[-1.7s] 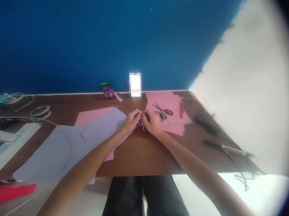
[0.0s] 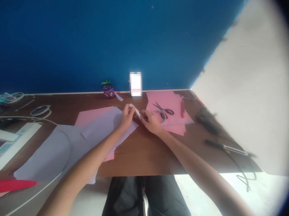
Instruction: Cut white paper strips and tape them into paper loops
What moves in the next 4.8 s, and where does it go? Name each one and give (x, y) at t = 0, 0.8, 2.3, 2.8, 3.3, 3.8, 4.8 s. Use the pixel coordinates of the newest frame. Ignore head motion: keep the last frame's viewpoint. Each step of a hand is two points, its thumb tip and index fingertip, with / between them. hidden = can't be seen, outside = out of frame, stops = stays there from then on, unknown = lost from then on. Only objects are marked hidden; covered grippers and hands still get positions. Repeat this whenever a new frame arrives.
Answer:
black-handled scissors: (164, 110) (164, 110) (164, 110) (162, 111) (163, 110) (158, 110) (147, 107)
roll of white tape: (160, 116) (160, 116) (152, 116) (150, 116) (150, 116) (147, 113) (145, 114)
narrow lavender paper strip: (137, 112) (137, 111) (138, 107) (133, 107) (126, 106) stops
left hand: (135, 107)/(135, 108) (143, 112)/(145, 118) (143, 114)/(140, 115) (138, 109)/(137, 110) (130, 106)/(133, 109) stops
right hand: (141, 118)/(140, 116) (145, 116)/(142, 119) (164, 108)/(159, 104) (172, 108)/(172, 106) (169, 113)/(168, 110) (161, 113)/(157, 109) (155, 107)/(149, 108)

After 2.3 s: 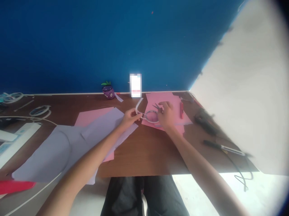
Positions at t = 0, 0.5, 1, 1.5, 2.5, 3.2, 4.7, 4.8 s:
black-handled scissors: (158, 109) (161, 112) (162, 111) (157, 111) (146, 109) (156, 107) (163, 108) (163, 108)
roll of white tape: (152, 117) (150, 117) (150, 117) (146, 114) stops
narrow lavender paper strip: (137, 108) (133, 107) (126, 107) (126, 107) (124, 106) (123, 107) (141, 115) (141, 116)
left hand: (142, 114)/(140, 115) (138, 110)/(136, 111) (130, 107)/(132, 110) (131, 107)/(133, 111) (130, 106)/(133, 111) (127, 107)/(131, 111) (143, 120)/(143, 125) (143, 120)/(143, 125)
right hand: (163, 109)/(158, 105) (171, 109)/(171, 107) (168, 114)/(167, 111) (161, 114)/(156, 109) (154, 107)/(149, 109) (161, 109)/(157, 103) (146, 119)/(146, 119) (147, 119)/(146, 119)

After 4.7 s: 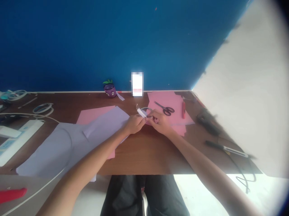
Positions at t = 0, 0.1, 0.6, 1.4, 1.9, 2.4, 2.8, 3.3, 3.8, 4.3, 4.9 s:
narrow lavender paper strip: (142, 114) (143, 115) (145, 114) (150, 111) (163, 109) (162, 108) (158, 109) (150, 112) (154, 115) (152, 114) (151, 119)
thin pale paper offcut: hidden hidden hidden (142, 110) (128, 99) (130, 95) (128, 94) (128, 94) (128, 94) (128, 94) hidden
white tape backing strip: hidden hidden hidden hidden hidden hidden hidden (141, 105) (138, 107) (123, 91) (126, 95)
left hand: (145, 119)/(144, 124) (145, 119)/(144, 124) (145, 118)/(144, 121) (138, 111)/(137, 117) (120, 99)/(122, 101) (127, 93)/(128, 94) (153, 118)/(154, 120) (148, 115)/(149, 117) (142, 108)/(143, 109) (119, 84)/(114, 79) (152, 116)/(155, 115)
right hand: (148, 119)/(148, 119) (148, 118)/(148, 119) (150, 117)/(149, 119) (163, 110)/(161, 112) (168, 108)/(165, 110) (165, 108)/(164, 112) (160, 111)/(158, 114) (154, 114)/(150, 115) (158, 112)/(156, 113) (157, 113)/(155, 113) (156, 115)/(155, 117)

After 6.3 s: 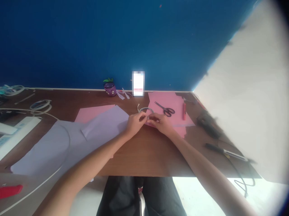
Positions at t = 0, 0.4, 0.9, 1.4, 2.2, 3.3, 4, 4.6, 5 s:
lavender paper sheet: (108, 125) (108, 125) (108, 125) (108, 125) (108, 125) (105, 125) (133, 128) (137, 133) (137, 134)
narrow lavender paper strip: (148, 119) (150, 119) (149, 119) (129, 100) (127, 96) stops
left hand: (147, 117)/(148, 118) (150, 121)/(153, 117) (150, 119)/(151, 120) (129, 100)/(131, 101) (134, 111)/(132, 107) (136, 125)/(133, 128) (143, 139)/(143, 142) (138, 119)/(138, 108) (135, 117)/(134, 107)
right hand: (149, 120)/(148, 119) (152, 117)/(152, 120) (152, 117)/(153, 120) (153, 113)/(155, 119) (156, 116)/(152, 115) (160, 114)/(157, 113) (156, 124)/(148, 121) (158, 119)/(150, 122) (158, 119)/(152, 124)

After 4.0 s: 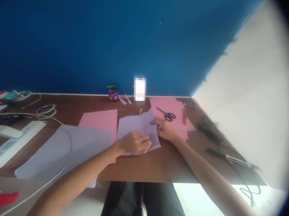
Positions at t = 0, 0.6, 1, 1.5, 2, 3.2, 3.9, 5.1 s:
black-handled scissors: (166, 115) (166, 115) (166, 115) (165, 113) (166, 114) (160, 119) (161, 122) (155, 122)
lavender paper sheet: (138, 131) (141, 137) (141, 137) (138, 138) (136, 129) (126, 117) stops
left hand: (145, 144)/(145, 146) (140, 123)/(140, 112) (138, 122)/(136, 112) (131, 117)/(134, 116) (125, 113)/(127, 113) (108, 106)/(110, 107) (107, 105)/(110, 108) (110, 106)/(112, 109)
right hand: (158, 128)/(149, 125) (160, 124)/(151, 127) (160, 124)/(154, 128) (169, 118)/(165, 114) (172, 116)/(170, 113) (161, 123)/(158, 119) (160, 125)/(156, 121) (156, 127)/(152, 123)

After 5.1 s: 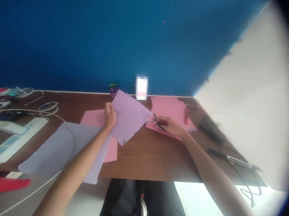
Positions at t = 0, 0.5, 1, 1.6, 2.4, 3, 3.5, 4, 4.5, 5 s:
lavender paper sheet: (128, 116) (128, 116) (128, 119) (129, 118) (131, 121) (131, 120) (131, 121) (134, 125) (138, 121) (142, 120)
left hand: (112, 104)/(113, 107) (112, 104)/(114, 107) (117, 104)/(118, 108) (120, 106)/(122, 103) (123, 107)/(124, 106) (123, 107)/(124, 109) (124, 108)/(125, 111) (128, 110)/(128, 114) (133, 105)/(134, 107) (138, 105)/(139, 104)
right hand: (157, 126)/(153, 122) (158, 126)/(154, 122) (158, 127)/(154, 122) (160, 125)/(155, 122) (155, 126)/(152, 124) (156, 127)/(153, 125) (155, 126)/(152, 117) (156, 126)/(153, 114) (160, 122)/(157, 112) (161, 120)/(160, 110)

